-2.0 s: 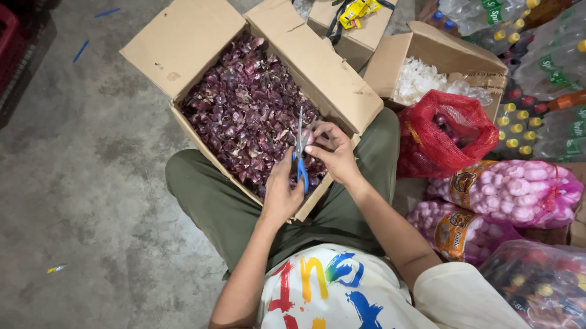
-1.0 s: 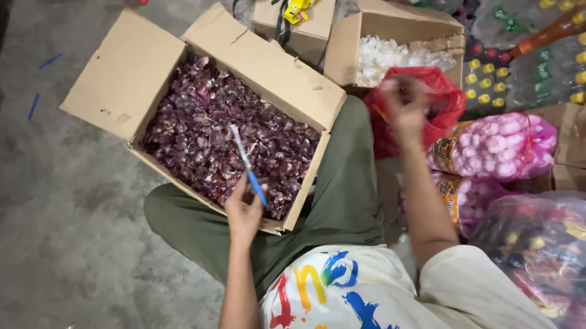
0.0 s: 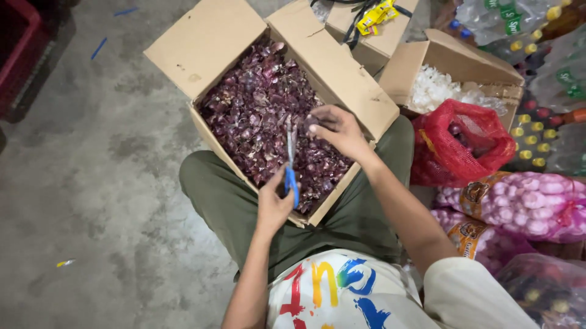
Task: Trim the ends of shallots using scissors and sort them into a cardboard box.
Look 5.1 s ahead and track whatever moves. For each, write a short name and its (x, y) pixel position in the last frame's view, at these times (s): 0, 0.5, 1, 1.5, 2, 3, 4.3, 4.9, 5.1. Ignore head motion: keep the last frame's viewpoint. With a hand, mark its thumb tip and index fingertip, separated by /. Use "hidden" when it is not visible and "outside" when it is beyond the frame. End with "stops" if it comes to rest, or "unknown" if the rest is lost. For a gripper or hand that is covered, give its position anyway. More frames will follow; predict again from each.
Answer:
blue-handled scissors: (290, 166) (312, 170) (311, 169) (309, 164) (308, 163) (284, 152) (268, 168) (309, 162) (304, 162)
small purple shallot: (310, 123) (321, 129) (321, 135) (319, 146) (327, 133) (306, 162) hidden hidden hidden
left hand: (296, 183)/(289, 165) (307, 190)/(305, 166) (313, 187)/(306, 166) (317, 183)/(317, 165) (307, 183)/(296, 155) (300, 168)/(291, 149) (276, 178)/(279, 171) (308, 182)/(300, 157) (305, 181)/(296, 156)
right hand: (312, 133)/(312, 116) (330, 132)/(325, 118) (326, 141)/(319, 129) (324, 149)/(316, 137) (341, 129)/(327, 123) (309, 168)/(305, 152) (320, 133)/(316, 126) (326, 142)/(328, 122) (317, 150)/(323, 129)

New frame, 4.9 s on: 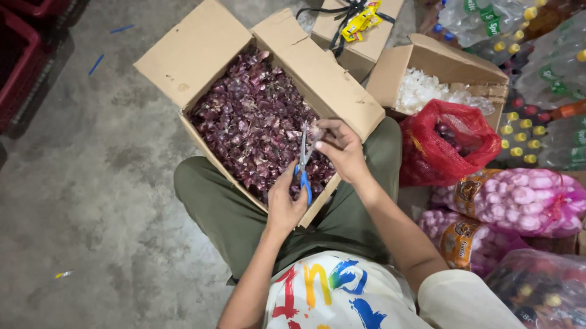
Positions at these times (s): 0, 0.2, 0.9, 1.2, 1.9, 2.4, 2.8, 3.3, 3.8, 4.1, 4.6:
blue-handled scissors: (302, 164) (297, 165) (299, 166) (296, 164) (300, 168) (298, 167) (301, 166) (289, 160) (277, 154) (263, 158) (259, 157)
small purple shallot: (314, 133) (309, 140) (310, 142) (308, 145) (311, 150) (314, 148) (314, 151) (309, 156) (299, 162) (294, 168) (286, 171)
left hand: (302, 185)/(293, 160) (299, 183)/(290, 159) (298, 185)/(291, 161) (294, 184)/(289, 158) (297, 186)/(290, 159) (300, 182)/(294, 161) (302, 184)/(297, 165) (299, 177)/(289, 157) (297, 172)/(285, 155) (284, 169)/(280, 156) (285, 167)/(269, 156)
right hand: (318, 145)/(320, 126) (310, 153)/(315, 132) (317, 148)/(314, 132) (313, 152)/(311, 136) (321, 147)/(311, 140) (322, 150)/(314, 139) (313, 160)/(312, 143) (310, 155)/(304, 149) (305, 160)/(301, 158) (301, 167)/(297, 151) (294, 179)/(289, 163)

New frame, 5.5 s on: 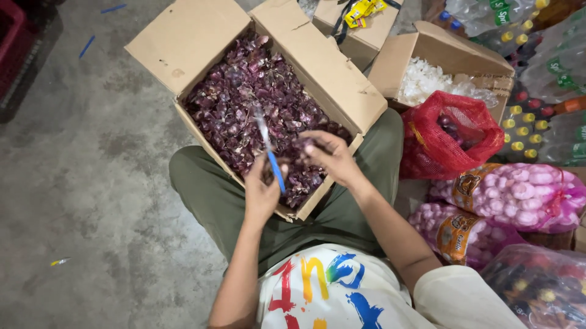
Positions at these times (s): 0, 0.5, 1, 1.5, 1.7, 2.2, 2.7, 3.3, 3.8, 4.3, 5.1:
blue-handled scissors: (269, 151) (297, 168) (296, 169) (268, 169) (267, 169) (285, 170) (285, 167) (297, 167) (294, 161) (290, 162) (295, 159)
small purple shallot: (303, 147) (308, 153) (312, 153) (443, 111) (464, 125) hidden hidden hidden hidden hidden hidden
small purple shallot: hidden hidden hidden hidden hidden hidden (311, 123) (308, 132) (303, 146) (304, 143) (307, 140)
left hand: (284, 167)/(271, 148) (296, 191)/(290, 162) (293, 191)/(293, 169) (281, 187)/(279, 173) (280, 183)/(276, 171) (291, 183)/(292, 180) (292, 183)/(294, 173) (299, 184)/(291, 164) (300, 178)/(291, 159) (298, 181)/(292, 164) (295, 181)/(284, 152)
right hand: (307, 151)/(301, 137) (308, 152)/(304, 147) (306, 155)/(304, 151) (430, 102)/(428, 105) (454, 117)/(464, 114) (321, 128)/(318, 123) (309, 128)/(309, 131) (315, 131)/(308, 126) (300, 151)/(299, 142) (300, 150)/(302, 138) (318, 141)/(308, 132)

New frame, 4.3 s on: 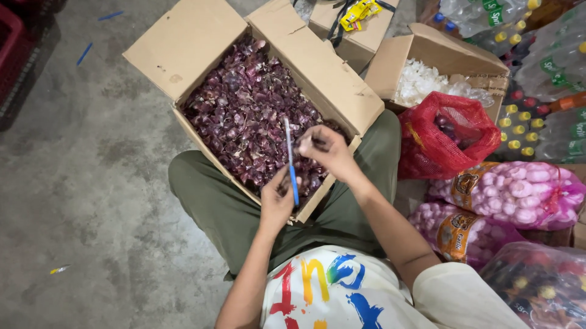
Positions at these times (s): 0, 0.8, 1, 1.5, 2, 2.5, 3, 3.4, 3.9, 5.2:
blue-handled scissors: (291, 163) (296, 160) (296, 160) (297, 162) (297, 160) (298, 162) (264, 165) (300, 185) (259, 168) (295, 164)
small purple shallot: (305, 143) (308, 140) (309, 141) (313, 141) (315, 140) (312, 144) (458, 117) hidden hidden hidden
left hand: (300, 182)/(293, 165) (296, 182)/(285, 153) (294, 181)/(286, 155) (294, 183)/(287, 155) (293, 181)/(285, 153) (301, 178)/(294, 158) (276, 180)/(274, 166) (301, 195)/(302, 188) (275, 185)/(267, 172) (298, 179)/(290, 156)
right hand: (301, 151)/(303, 138) (319, 141)/(308, 133) (318, 141)/(310, 133) (323, 136)/(311, 136) (323, 135)/(313, 135) (309, 153)/(312, 134) (449, 109)/(446, 113) (417, 117)/(426, 112) (326, 139)/(319, 132) (306, 154)/(297, 133)

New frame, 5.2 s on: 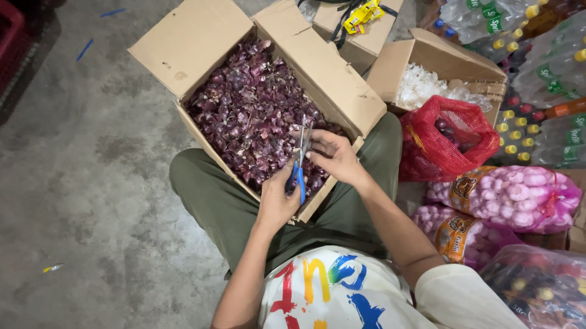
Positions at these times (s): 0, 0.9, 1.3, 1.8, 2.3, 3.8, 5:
blue-handled scissors: (299, 165) (294, 161) (296, 163) (292, 163) (283, 162) (287, 168) (294, 166)
small purple shallot: (305, 144) (305, 145) (310, 138) (309, 139) (318, 143) hidden hidden
left hand: (302, 180)/(294, 158) (294, 179)/(285, 150) (297, 180)/(286, 152) (295, 180)/(286, 155) (292, 182)/(287, 165) (293, 186)/(286, 167) (294, 185)/(288, 160)
right hand: (310, 156)/(302, 135) (308, 154)/(310, 139) (320, 143)/(312, 127) (316, 145)/(311, 132) (320, 147)/(315, 134) (313, 142)/(311, 129) (311, 147)/(312, 124)

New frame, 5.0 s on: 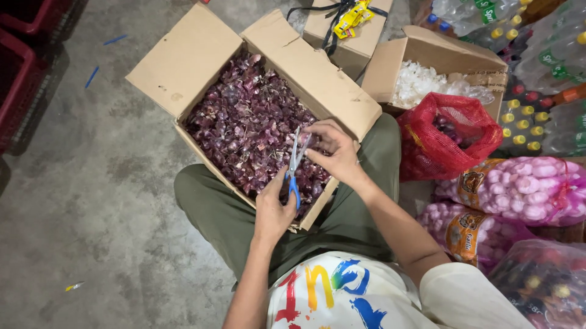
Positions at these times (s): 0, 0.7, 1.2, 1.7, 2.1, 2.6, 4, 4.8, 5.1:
blue-handled scissors: (291, 172) (291, 173) (298, 169) (295, 173) (279, 164) (264, 154) (278, 155) (262, 164) (259, 167)
small purple shallot: (306, 140) (312, 143) (312, 152) (309, 152) (311, 151) (283, 168) (293, 158) (289, 167) (287, 168)
left hand: (293, 190)/(285, 166) (297, 190)/(287, 167) (293, 187)/(291, 166) (297, 188)/(290, 164) (295, 184)/(288, 163) (288, 174)/(269, 152) (295, 180)/(279, 154) (284, 179)/(268, 162) (280, 176)/(264, 163)
right hand: (306, 152)/(306, 129) (315, 151)/(310, 133) (314, 156)/(306, 144) (310, 160)/(307, 144) (309, 161)/(306, 144) (292, 178)/(286, 157) (302, 158)/(300, 153) (301, 168)/(299, 159) (300, 171)/(294, 160)

